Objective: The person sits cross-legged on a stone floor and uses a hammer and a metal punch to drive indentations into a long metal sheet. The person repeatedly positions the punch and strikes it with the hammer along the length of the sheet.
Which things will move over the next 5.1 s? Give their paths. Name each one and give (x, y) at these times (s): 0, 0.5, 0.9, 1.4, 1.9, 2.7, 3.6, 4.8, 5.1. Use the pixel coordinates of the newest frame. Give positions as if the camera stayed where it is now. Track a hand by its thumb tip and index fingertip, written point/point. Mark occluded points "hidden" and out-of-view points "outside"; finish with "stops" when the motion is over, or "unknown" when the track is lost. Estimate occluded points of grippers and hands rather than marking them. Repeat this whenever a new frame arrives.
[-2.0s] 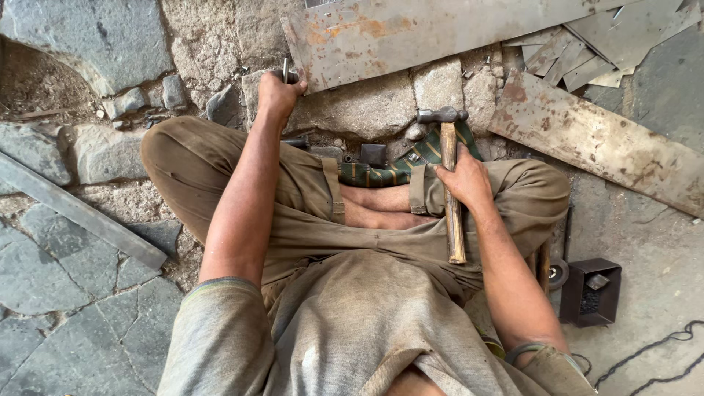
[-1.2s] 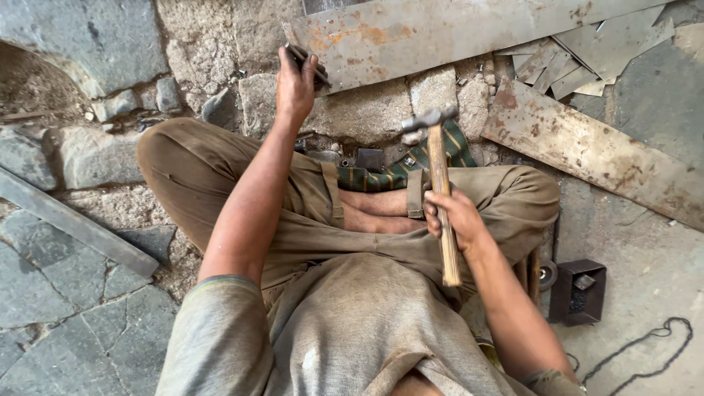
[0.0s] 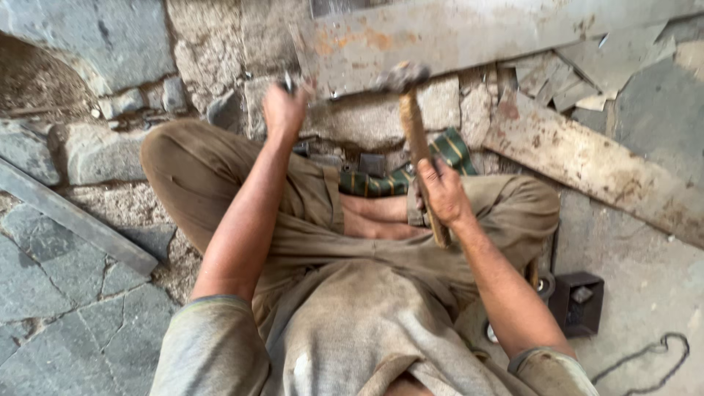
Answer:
ball-peen hammer with wooden handle: (418, 143) (494, 162) (403, 170) (410, 202) (410, 202) (410, 202) (540, 142) (396, 107) (405, 136)
dark metal punch: (289, 85) (293, 77) (296, 76) (224, 110) (225, 91) (219, 91) (329, 83) (289, 82) (286, 84)
long rust-spotted metal sheet: (512, 30) (514, 17) (518, 13) (511, 31) (488, 79) (493, 86) (493, 86) (504, 72) (492, 73)
left hand: (310, 89)/(301, 97) (309, 85)/(302, 78) (312, 82)/(305, 73) (240, 94)/(238, 99) (244, 80)/(242, 81) (239, 84)/(232, 79) (341, 90)/(341, 88) (314, 76)/(297, 72) (306, 76)/(284, 72)
right hand: (422, 162)/(414, 172) (403, 148)/(400, 124) (419, 179)/(409, 201) (442, 57)/(434, 66) (439, 101)/(436, 103) (432, 120)/(430, 128) (488, 199)/(477, 172) (387, 150)/(393, 145) (413, 156)/(408, 170)

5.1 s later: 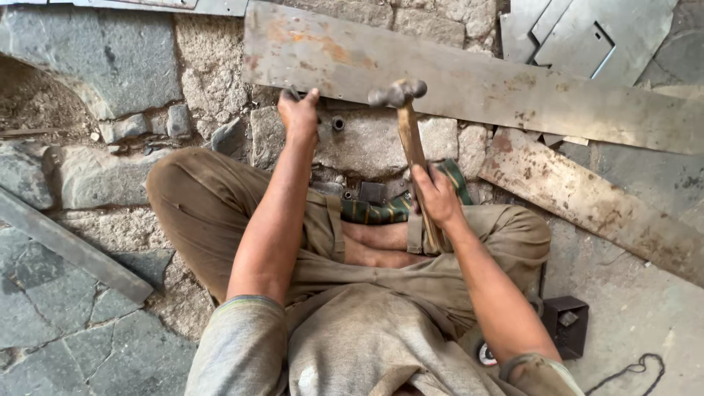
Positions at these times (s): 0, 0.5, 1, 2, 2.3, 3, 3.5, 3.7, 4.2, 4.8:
ball-peen hammer with wooden handle: (412, 148) (416, 197) (416, 200) (415, 201) (416, 200) (418, 197) (455, 163) (637, 193) (444, 149) (536, 166)
dark metal punch: (295, 96) (237, 111) (232, 111) (226, 110) (228, 111) (288, 97) (336, 87) (353, 97) (298, 89) (294, 86)
long rust-spotted metal sheet: (495, 91) (477, 97) (483, 97) (479, 98) (480, 101) (479, 90) (479, 90) (479, 90) (479, 90) (469, 79)
left hand: (315, 89)/(293, 85) (256, 102)/(249, 105) (249, 98)/(244, 105) (239, 97)/(235, 103) (242, 99)/(233, 104) (279, 90)/(274, 90) (349, 85)/(340, 83) (367, 100)/(358, 92) (312, 92)/(312, 86) (317, 75)/(305, 77)
right hand: (419, 168)/(413, 181) (419, 183)/(406, 204) (420, 186)/(406, 207) (419, 186)/(405, 208) (420, 185)/(405, 207) (418, 185)/(407, 204) (456, 191)/(443, 197) (540, 210)/(533, 184) (445, 169)/(439, 180) (450, 169)/(445, 151)

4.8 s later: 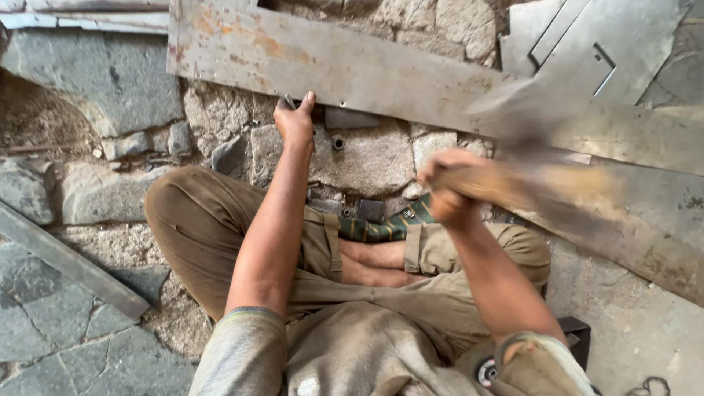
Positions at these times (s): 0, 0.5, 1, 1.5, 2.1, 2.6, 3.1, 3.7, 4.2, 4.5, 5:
ball-peen hammer with wooden handle: (517, 181) (414, 191) (405, 210) (405, 210) (415, 212) (543, 168) (435, 164) (445, 156) (417, 116) (421, 152) (403, 204)
dark metal punch: (289, 103) (269, 110) (230, 126) (231, 124) (315, 113) (342, 115) (336, 116) (298, 99) (301, 74) (294, 80) (226, 112)
long rust-spotted metal sheet: (456, 97) (440, 96) (423, 107) (420, 108) (413, 105) (413, 105) (413, 105) (402, 65) (401, 59) (397, 64) (371, 101)
left hand: (311, 93)/(300, 94) (290, 101)/(275, 102) (246, 113)/(241, 122) (244, 112)/(237, 120) (313, 105)/(307, 103) (353, 119)/(346, 114) (345, 114)/(342, 110) (323, 91)/(315, 102) (324, 70)/(303, 72) (315, 72)/(297, 75) (246, 106)/(244, 113)
right hand: (437, 184)/(432, 167) (418, 196)/(409, 208) (412, 199)/(399, 218) (411, 199)/(397, 217) (419, 209)/(409, 226) (524, 219)/(500, 205) (442, 193)/(432, 195) (449, 190)/(435, 187) (406, 138)/(414, 147) (424, 171)/(422, 179) (408, 194)/(398, 215)

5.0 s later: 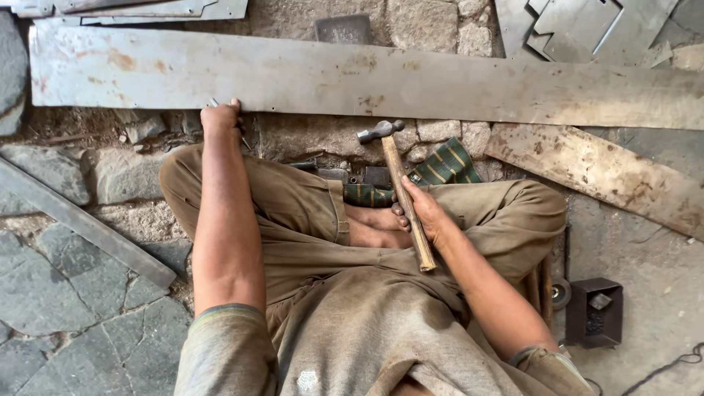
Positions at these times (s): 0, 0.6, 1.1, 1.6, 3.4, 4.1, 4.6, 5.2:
ball-peen hammer with wooden handle: (400, 187) (402, 187) (436, 172) (439, 115) (395, 87) (382, 97) (393, 102) (404, 103)
dark metal punch: (217, 107) (251, 123) (318, 86) (348, 96) (290, 69) (272, 72) (264, 78) (250, 73)
long rust-spotted metal sheet: (357, 80) (363, 75) (363, 75) (363, 75) (340, 20) (334, 25) (333, 35) (349, 26)
left hand: (236, 99)/(235, 106) (266, 105)/(267, 105) (318, 74)/(313, 71) (357, 99)/(351, 95) (305, 57)/(288, 65) (288, 57)/(266, 64) (281, 56)/(259, 64) (267, 58)/(261, 65)
right hand: (405, 176)/(396, 198) (407, 174)/(395, 196) (441, 185)/(428, 197) (409, 159)/(418, 154) (405, 106)/(401, 120) (392, 123)/(406, 125) (398, 126)/(415, 127) (406, 128)/(421, 129)

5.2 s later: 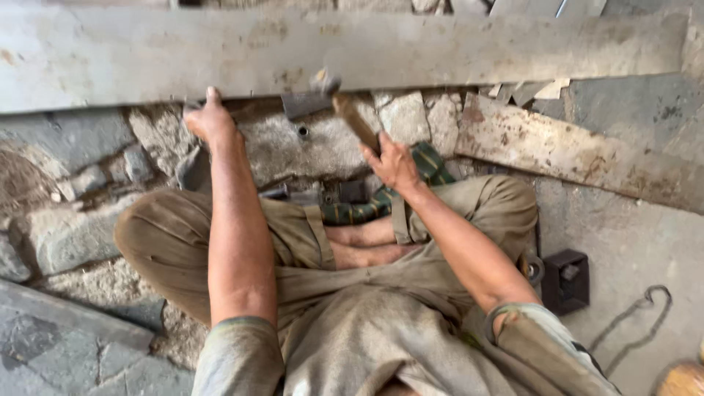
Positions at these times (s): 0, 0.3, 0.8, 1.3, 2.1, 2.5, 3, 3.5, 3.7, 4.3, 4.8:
ball-peen hammer with wooden handle: (356, 123) (347, 124) (391, 215) (389, 202) (389, 202) (389, 202) (389, 202) (389, 202) (389, 202) (385, 203) (397, 173)
dark metal punch: (196, 109) (194, 112) (257, 116) (235, 143) (204, 106) (212, 134) (212, 146) (210, 147) (210, 146) (275, 109) (293, 106)
long rust-spotted metal sheet: (292, 53) (288, 58) (305, 53) (293, 88) (270, 75) (277, 87) (278, 90) (275, 93) (276, 93) (266, 92) (266, 92)
left hand: (212, 93)/(207, 100) (211, 96)/(201, 102) (254, 87)/(256, 96) (240, 118)/(242, 125) (225, 88)/(212, 96) (221, 112)/(222, 123) (211, 122)/(217, 126) (211, 127)/(214, 131) (215, 128)/(216, 132) (271, 97)/(262, 97) (302, 105)/(292, 103)
right hand: (361, 147)/(377, 145) (355, 151)/(371, 147) (391, 187)/(399, 196) (412, 104)/(411, 106) (402, 117)/(402, 116) (392, 124)/(392, 126) (397, 126)/(395, 129) (395, 128)/(393, 131) (395, 127)/(394, 131) (380, 199)/(381, 204) (393, 201)/(392, 193)

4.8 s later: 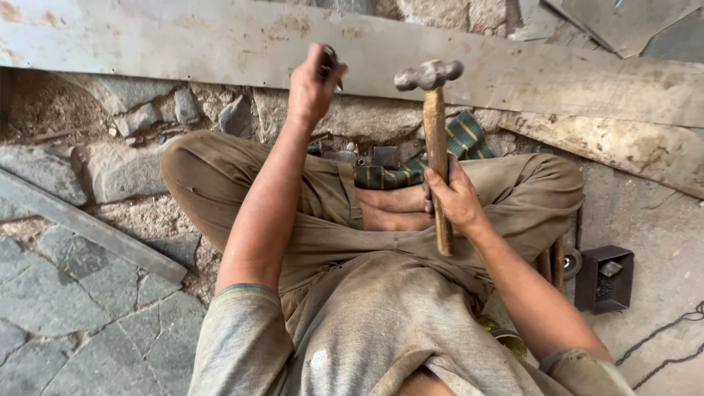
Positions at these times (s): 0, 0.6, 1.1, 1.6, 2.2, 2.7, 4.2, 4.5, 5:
ball-peen hammer with wooden handle: (437, 143) (408, 125) (414, 152) (594, 175) (439, 162) (444, 156) (435, 138) (450, 111) (570, 84)
dark metal punch: (329, 64) (339, 80) (291, 104) (287, 67) (223, 85) (232, 95) (299, 106) (301, 101) (297, 89)
long rust-spotted metal sheet: (303, 48) (303, 48) (293, 51) (289, 10) (229, 34) (231, 48) (231, 48) (227, 53) (191, 8)
left hand: (339, 63)/(329, 60) (353, 82)/(349, 79) (300, 85)/(297, 94) (306, 59)/(295, 60) (240, 71)/(237, 78) (236, 83)/(230, 90) (313, 87)/(303, 91) (321, 86)/(312, 90) (328, 75)/(318, 83)
right hand: (429, 174)/(429, 166) (421, 146)/(421, 156) (422, 170)/(419, 183) (430, 163)/(428, 134) (444, 166)/(434, 187) (452, 162)/(437, 183) (443, 162)/(437, 174) (459, 169)/(442, 163) (513, 179)/(476, 151)

